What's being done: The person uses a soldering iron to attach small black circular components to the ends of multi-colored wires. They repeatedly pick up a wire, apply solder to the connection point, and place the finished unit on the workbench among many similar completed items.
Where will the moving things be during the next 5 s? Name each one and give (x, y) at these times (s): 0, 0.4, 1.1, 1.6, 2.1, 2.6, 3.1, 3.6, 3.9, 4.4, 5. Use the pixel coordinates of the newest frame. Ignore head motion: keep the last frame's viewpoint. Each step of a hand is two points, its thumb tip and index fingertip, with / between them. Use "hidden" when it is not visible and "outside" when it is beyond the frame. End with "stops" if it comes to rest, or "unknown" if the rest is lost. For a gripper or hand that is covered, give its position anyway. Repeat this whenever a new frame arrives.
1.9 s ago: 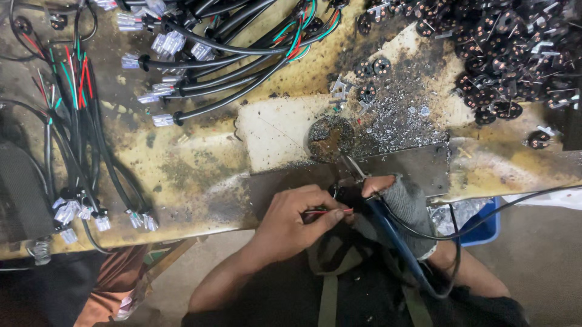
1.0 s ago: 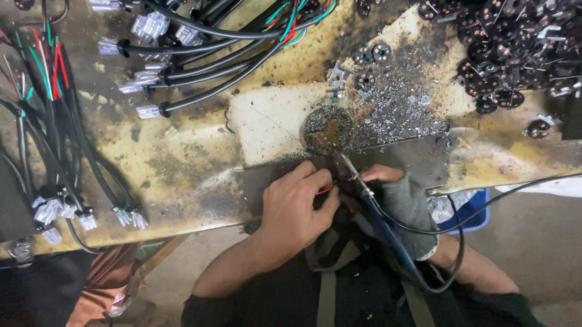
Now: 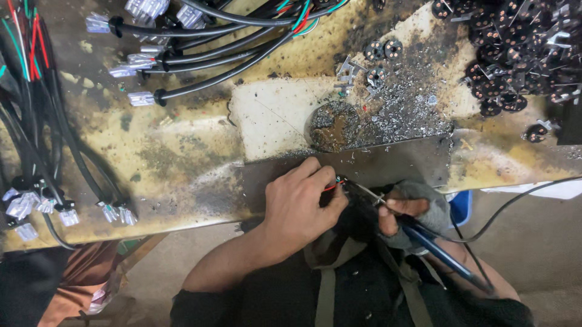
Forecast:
blue-handled soldering iron: (415, 233) (420, 234) (417, 234) (418, 231) (415, 203) (482, 110) (437, 176) (427, 162) (435, 177) (408, 191) (401, 194)
small black circular component: hidden hidden hidden hidden hidden (479, 67) (406, 134) hidden hidden hidden hidden
left hand: (340, 190)/(328, 187) (344, 194)/(331, 188) (341, 191)/(328, 187) (339, 188)/(326, 184) (339, 184)/(326, 182) (341, 179)/(328, 178) (341, 180)/(327, 179) (340, 179)/(326, 179) (344, 188)/(331, 187) (341, 183)/(326, 181) (331, 182)/(318, 181)
right hand: (382, 197)/(385, 201) (393, 196)/(398, 208) (388, 199)/(395, 202) (386, 196)/(396, 207) (384, 202)/(388, 179) (494, 54)/(494, 58) (402, 148)/(440, 144) (421, 129)/(403, 113) (440, 151)/(418, 121) (417, 166)/(398, 135) (379, 157)/(405, 139)

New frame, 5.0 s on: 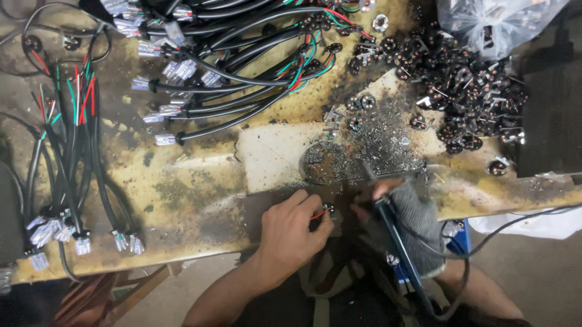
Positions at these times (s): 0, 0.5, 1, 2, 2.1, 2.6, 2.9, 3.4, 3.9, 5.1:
blue-handled soldering iron: (391, 227) (403, 214) (383, 226) (386, 220) (402, 216) (398, 223) (397, 223) (395, 221) (389, 226) (396, 229)
black cable with clear plug and colored wires: (307, 224) (320, 223) (312, 220) (245, 69) stops
black cable with clear plug and colored wires: (96, 174) (96, 174) (96, 174) (106, 181) (295, 205) (316, 224) (312, 225) (312, 227) (308, 223) (306, 227)
small black circular component: (328, 209) (340, 208) (340, 204) hidden hidden hidden hidden hidden hidden hidden
small black circular component: hidden hidden (357, 199) (343, 201) stops
left hand: (327, 217)/(315, 216) (340, 219)/(329, 212) (334, 212)/(319, 202) (134, 199)/(119, 192) (268, 219)/(264, 220) (340, 227)/(330, 224) (333, 213)/(335, 227) (339, 215)/(333, 211) (328, 210)/(324, 207) (337, 220)/(333, 213)
right hand: (370, 194)/(390, 178) (360, 192)/(396, 176) (349, 210)/(373, 196) (352, 206)/(367, 195) (375, 205)/(389, 188) (350, 212)/(385, 191) (356, 202)/(388, 189) (350, 215)/(375, 193) (349, 207)/(375, 197) (351, 220)/(385, 203)

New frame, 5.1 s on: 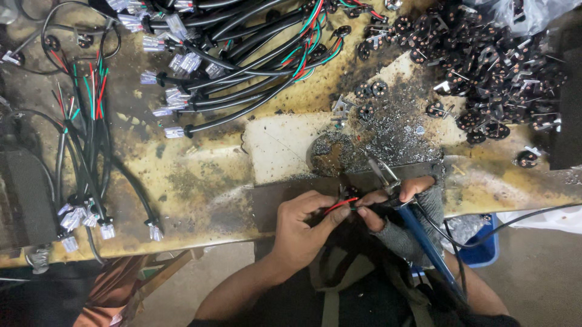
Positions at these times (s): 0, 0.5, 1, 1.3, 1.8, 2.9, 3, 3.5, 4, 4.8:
blue-handled soldering iron: (411, 222) (404, 224) (398, 233) (423, 248) (406, 264) (414, 273) (413, 269) (436, 232) (400, 229) (407, 221)
black cable with clear plug and colored wires: (315, 218) (303, 204) (311, 216) (317, 219) (326, 216) (331, 220) (331, 220) (329, 216) (327, 214) (317, 221)
left hand: (347, 211)/(343, 204) (324, 184)/(316, 184) (343, 205)/(334, 207) (346, 207)/(338, 208) (351, 206)/(339, 203) (354, 209)/(343, 206) (354, 208)/(343, 205) (352, 207)/(341, 202) (350, 206)/(340, 197) (350, 211)/(346, 202)
right hand: (363, 211)/(399, 195) (361, 206)/(388, 197) (359, 216)/(387, 194) (391, 222)/(406, 211) (388, 237)/(390, 243) (389, 242)/(390, 245) (397, 241)/(404, 238) (390, 218)/(399, 207) (368, 203)/(382, 204) (365, 202)/(396, 188)

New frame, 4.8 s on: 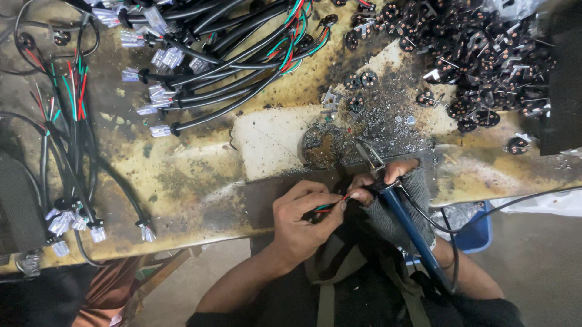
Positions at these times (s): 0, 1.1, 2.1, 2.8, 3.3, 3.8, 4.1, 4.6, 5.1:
blue-handled soldering iron: (398, 211) (375, 220) (376, 222) (398, 257) (409, 261) (421, 255) (424, 251) (408, 262) (405, 237)
left hand: (342, 203)/(337, 194) (334, 193)/(328, 200) (330, 203)/(321, 200) stops
right hand: (357, 193)/(387, 178) (345, 208)/(357, 194) (355, 217)/(355, 194) (373, 231)/(376, 231) (387, 230)/(389, 239) (376, 218)/(378, 221) (389, 219)/(391, 223) (379, 230)/(383, 240) (377, 223)/(396, 198)

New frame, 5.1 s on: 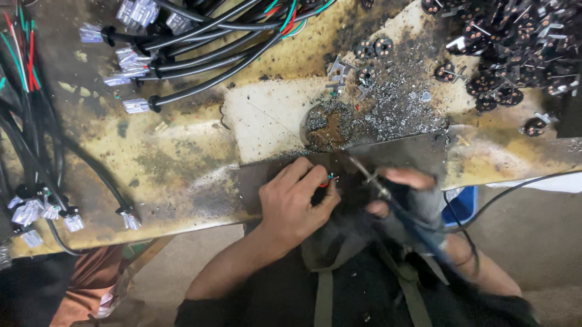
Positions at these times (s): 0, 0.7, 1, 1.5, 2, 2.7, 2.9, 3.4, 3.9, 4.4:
blue-handled soldering iron: (407, 221) (418, 183) (420, 184) (425, 180) (397, 197) (392, 193) (390, 191) (383, 195) (386, 197) (421, 192)
black cable with clear plug and colored wires: (311, 196) (314, 190) (312, 189) (323, 189) (321, 194) (319, 196) (296, 204) (182, 19) stops
black cable with clear plug and colored wires: (68, 143) (68, 143) (68, 143) (68, 143) (68, 143) (68, 143) (68, 143) (79, 146) (89, 150) (320, 224)
small black circular component: (333, 178) (336, 175) (335, 176) (347, 172) (344, 173) (344, 170) (343, 175) hidden hidden hidden
small black circular component: (445, 71) (396, 148) hidden hidden hidden (361, 162) (361, 161) (353, 162) (350, 167) (346, 172)
left hand: (332, 182)/(321, 182) (335, 178)/(325, 175) (334, 176)/(325, 176) (346, 176)/(337, 174) (343, 180)/(334, 182) (338, 183)/(335, 161) (320, 203)/(311, 184) (132, 112)/(57, 86) (99, 180)/(104, 177) (330, 234)/(315, 234)
right hand: (379, 206)/(399, 179) (403, 159)/(408, 145) (410, 157)/(402, 133) (414, 152)/(419, 125) (356, 179)/(387, 162) (354, 176)/(383, 162) (354, 175)/(383, 163) (345, 169)/(370, 158) (349, 175)/(368, 169) (366, 175)/(391, 162)

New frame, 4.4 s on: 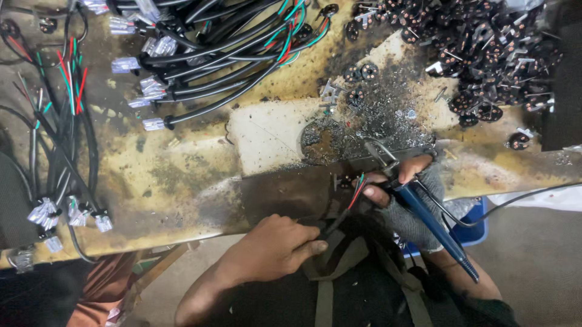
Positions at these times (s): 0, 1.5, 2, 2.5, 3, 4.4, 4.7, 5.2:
blue-handled soldering iron: (418, 207) (404, 218) (382, 222) (422, 241) (412, 252) (424, 252) (439, 255) (394, 254)
black cable with clear plug and colored wires: (320, 236) (309, 214) (303, 192) (308, 211) (312, 209) (317, 209) stops
left hand: (329, 247)/(315, 247) (337, 198)/(330, 193) (324, 174)/(317, 172) (338, 198)/(331, 194) (340, 197)/(328, 199) (344, 201)/(333, 196) stops
right hand: (365, 190)/(389, 178) (356, 192)/(361, 191) (373, 189)/(363, 205) (384, 215)/(392, 217) (377, 211)/(384, 215) (391, 221)/(398, 217) (401, 217)/(411, 219) (374, 233)/(369, 226)

